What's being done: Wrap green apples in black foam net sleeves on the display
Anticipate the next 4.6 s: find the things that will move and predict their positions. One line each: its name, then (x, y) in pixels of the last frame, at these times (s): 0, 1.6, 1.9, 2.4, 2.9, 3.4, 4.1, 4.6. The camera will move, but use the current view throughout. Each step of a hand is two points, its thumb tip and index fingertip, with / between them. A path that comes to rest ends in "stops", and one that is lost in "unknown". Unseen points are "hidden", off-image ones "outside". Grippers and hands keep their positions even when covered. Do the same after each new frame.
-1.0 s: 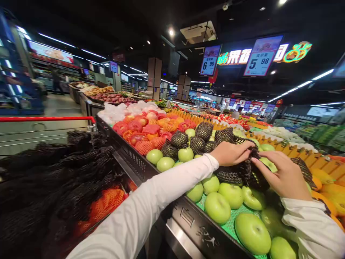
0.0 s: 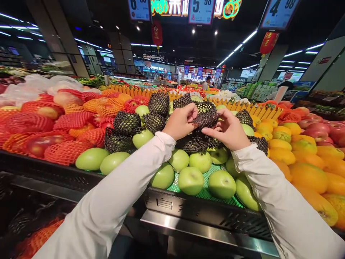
black foam net sleeve: (206, 119) (236, 175) (239, 164) (248, 137) (225, 122) (201, 109) (204, 117) (205, 121)
green apple: (222, 184) (222, 184) (222, 172) (224, 141) (207, 124) (200, 110) (203, 115) (205, 118)
left hand: (196, 123)/(192, 120) (220, 130)/(208, 145) (219, 128)/(207, 143) (215, 123)/(216, 130) (217, 134)/(214, 117) unknown
right hand: (204, 130)/(214, 120) (239, 176)/(240, 172) unknown

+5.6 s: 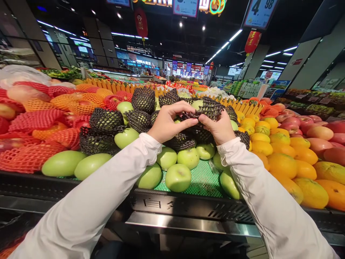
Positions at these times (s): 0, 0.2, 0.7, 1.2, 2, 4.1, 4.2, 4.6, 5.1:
black foam net sleeve: (206, 113) (209, 111) (207, 111) (201, 127) (197, 175) (204, 179) stops
green apple: (202, 112) (206, 109) (205, 112) (200, 128) (199, 172) (203, 174) stops
left hand: (201, 122)/(194, 117) (200, 119)/(192, 111) (187, 120)/(190, 112) (188, 121)/(190, 113) (189, 117)/(188, 117) unknown
right hand: (197, 116)/(204, 107) (210, 101)/(208, 101) (213, 99)/(197, 105) (194, 147)/(195, 116) (199, 196)/(206, 171) (185, 133)/(191, 139) (185, 133)/(190, 139) (185, 133)/(191, 138) (187, 125)/(188, 121)

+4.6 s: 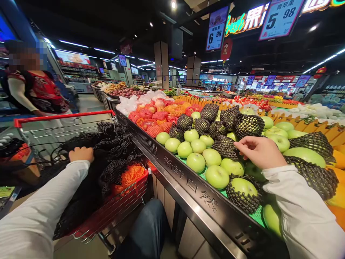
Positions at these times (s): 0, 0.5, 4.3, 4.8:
black foam net sleeve: (86, 146) (196, 113) (267, 151) (255, 149)
green apple: (217, 177) (217, 177) (241, 134) (239, 138)
left hand: (96, 150)/(91, 154) (192, 115)/(193, 110) (234, 126)/(234, 129) (242, 145)/(246, 130)
right hand: (234, 144)/(240, 151) (237, 136)/(241, 135) (236, 138)/(240, 141) (231, 152)/(233, 147)

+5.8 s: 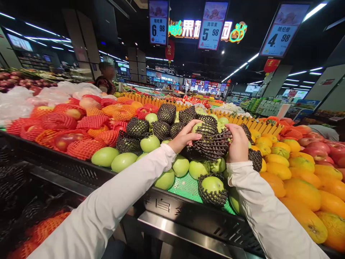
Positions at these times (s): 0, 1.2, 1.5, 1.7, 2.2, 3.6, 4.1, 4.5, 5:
black foam net sleeve: (211, 140) (207, 141) (205, 137) (206, 137) (211, 137) (210, 143) (207, 131) (225, 130) (187, 183)
green apple: (205, 134) (202, 138) (203, 135) (205, 137) (214, 133) (210, 142) (207, 132) (223, 130) (189, 181)
right hand: (231, 124)/(228, 126) (214, 129)/(209, 129) (201, 137)/(203, 133) (203, 137)/(205, 133) (222, 123)/(213, 125) (210, 130)/(203, 133) (203, 143)/(216, 119) (209, 136)/(220, 126) (190, 204)/(177, 172)

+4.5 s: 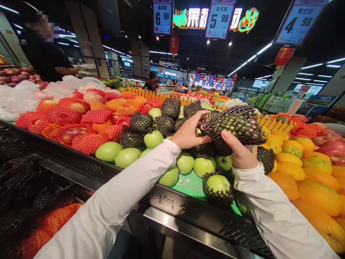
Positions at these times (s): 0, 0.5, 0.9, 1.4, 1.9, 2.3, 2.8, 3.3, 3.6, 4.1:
black foam net sleeve: (235, 126) (192, 181) (195, 181) stops
green apple: (233, 126) (194, 178) (196, 179) (198, 178) stops
black foam net sleeve: hidden hidden hidden hidden hidden hidden hidden hidden (26, 97) (231, 118)
left hand: (209, 137)/(210, 114) (187, 108)/(189, 110) (186, 107)/(189, 111) (189, 110)/(190, 112) (175, 142)/(173, 138) (24, 201)/(22, 195) (47, 210)/(41, 211) unknown
right hand: (218, 132)/(230, 121) (195, 202)/(182, 169) (198, 203)/(185, 169) (238, 109)/(227, 128) (246, 106)/(229, 128) (237, 110)/(222, 130) (238, 112)/(221, 131) (235, 115)/(221, 131) (224, 120)/(219, 133) (228, 121)/(229, 121)

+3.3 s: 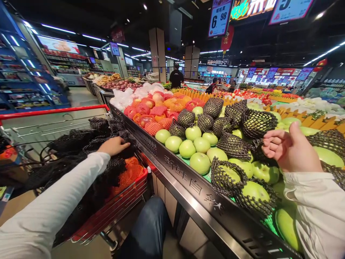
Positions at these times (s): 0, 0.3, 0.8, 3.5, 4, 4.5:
black foam net sleeve: hidden (134, 98) (286, 122) hidden (278, 132) (260, 115)
green apple: hidden hidden hidden (268, 120) (258, 119) (254, 116)
right hand: (294, 120)/(267, 136) (272, 123)/(264, 137) (278, 124)/(281, 126) unknown

